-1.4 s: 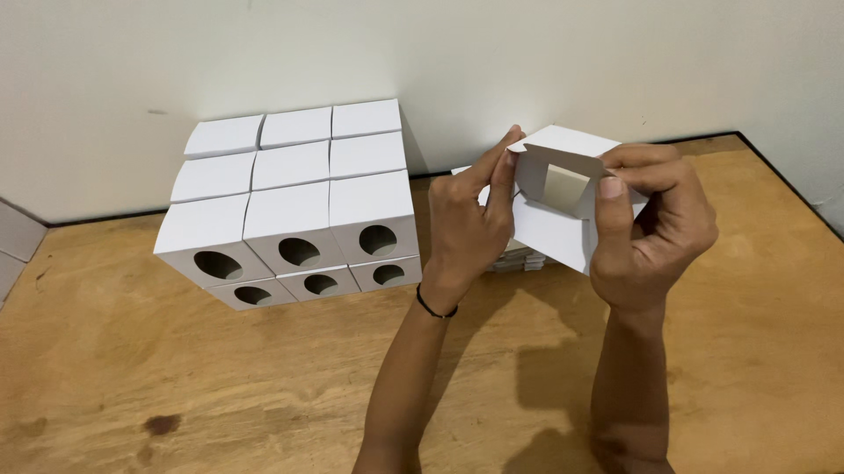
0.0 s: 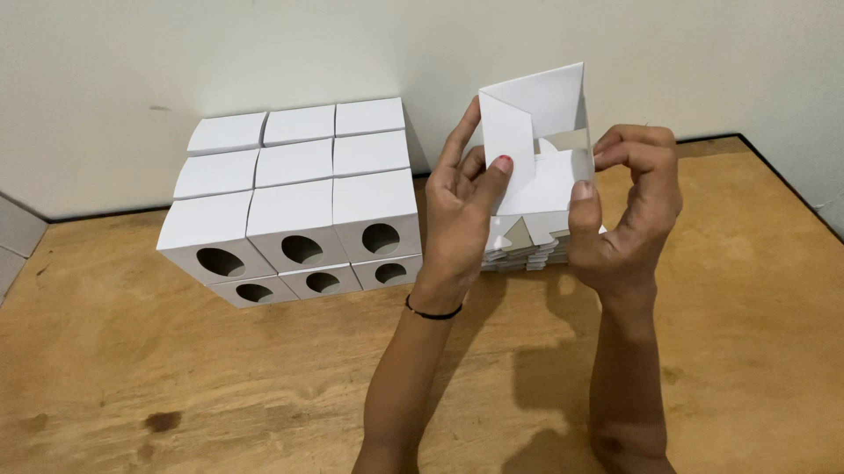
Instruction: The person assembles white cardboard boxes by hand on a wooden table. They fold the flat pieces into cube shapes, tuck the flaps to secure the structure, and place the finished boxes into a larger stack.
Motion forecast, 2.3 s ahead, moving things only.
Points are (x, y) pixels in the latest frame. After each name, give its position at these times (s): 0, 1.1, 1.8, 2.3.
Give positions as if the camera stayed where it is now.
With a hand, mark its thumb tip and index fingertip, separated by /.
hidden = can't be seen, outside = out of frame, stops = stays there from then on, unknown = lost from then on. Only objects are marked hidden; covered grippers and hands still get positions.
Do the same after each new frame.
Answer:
white cardboard box: (535, 145) (549, 161) (534, 150) (531, 151)
left hand: (508, 160)/(476, 103) (523, 167)/(493, 98) (521, 165)/(504, 114) (516, 162)/(500, 116)
right hand: (590, 181)/(603, 164) (589, 194)/(598, 149) (584, 169)/(605, 174) (557, 170)/(572, 166)

